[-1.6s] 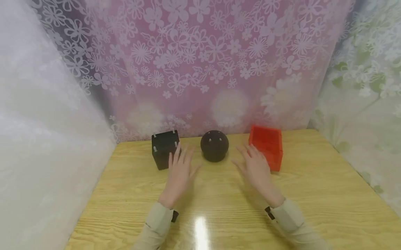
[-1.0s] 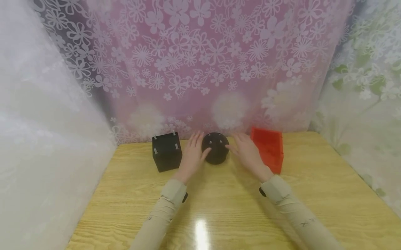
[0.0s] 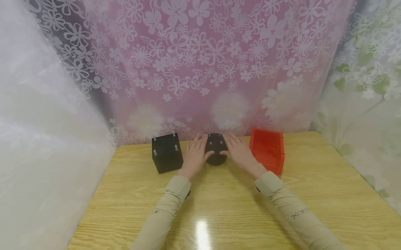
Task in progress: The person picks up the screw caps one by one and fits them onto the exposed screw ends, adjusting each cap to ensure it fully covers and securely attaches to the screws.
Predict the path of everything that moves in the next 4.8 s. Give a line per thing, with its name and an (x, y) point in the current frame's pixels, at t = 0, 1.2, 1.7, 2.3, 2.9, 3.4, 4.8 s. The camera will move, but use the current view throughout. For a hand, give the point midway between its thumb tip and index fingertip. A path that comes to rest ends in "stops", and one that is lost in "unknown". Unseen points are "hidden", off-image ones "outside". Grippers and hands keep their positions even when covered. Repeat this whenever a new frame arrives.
black ball with screws: (216, 149) (216, 150) (216, 152) (216, 155) (217, 157) (217, 159) (217, 165)
left hand: (214, 143) (215, 144) (215, 146) (215, 148) (215, 151) (215, 153) (215, 159)
right hand: (226, 143) (226, 145) (226, 147) (227, 150) (227, 152) (227, 154) (229, 161)

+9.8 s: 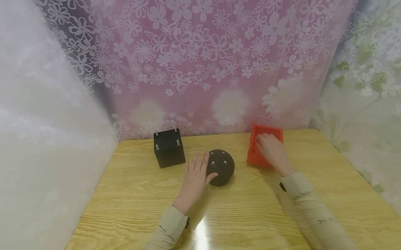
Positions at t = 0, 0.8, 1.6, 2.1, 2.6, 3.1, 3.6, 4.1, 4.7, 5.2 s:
small red screw cap: hidden hidden hidden hidden (250, 139) (241, 142) (229, 144) (218, 146) (213, 150) (211, 152)
right hand: (261, 142) (258, 147) (262, 147) (260, 140) (254, 137) (245, 140) (232, 141) (221, 143) (216, 148) (215, 150)

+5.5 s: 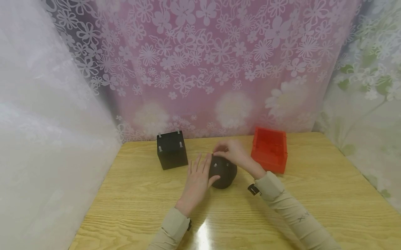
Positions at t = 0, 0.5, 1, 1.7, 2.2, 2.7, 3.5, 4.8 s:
right hand: (217, 153) (224, 146) (241, 137) (265, 128) (267, 140) (264, 144) (266, 142) (257, 134)

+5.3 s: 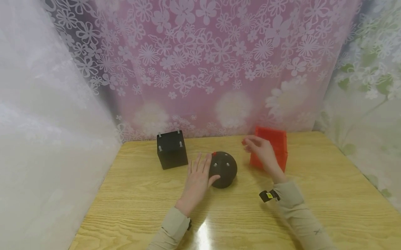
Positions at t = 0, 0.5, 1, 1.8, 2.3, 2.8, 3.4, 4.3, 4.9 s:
small red screw cap: (244, 142) (238, 146) (233, 150) (227, 152) stops
right hand: (248, 139) (242, 143) (237, 147) (232, 150) (230, 151) (231, 149) (232, 149) (231, 149) (242, 142)

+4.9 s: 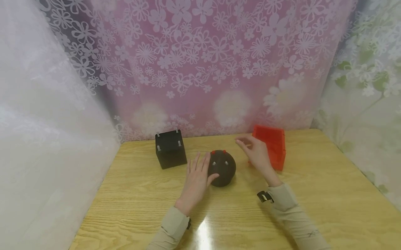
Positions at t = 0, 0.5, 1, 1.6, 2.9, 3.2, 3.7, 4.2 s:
right hand: (240, 140) (258, 131) (264, 127) (263, 135) (265, 142) (264, 139) (260, 136) (257, 134)

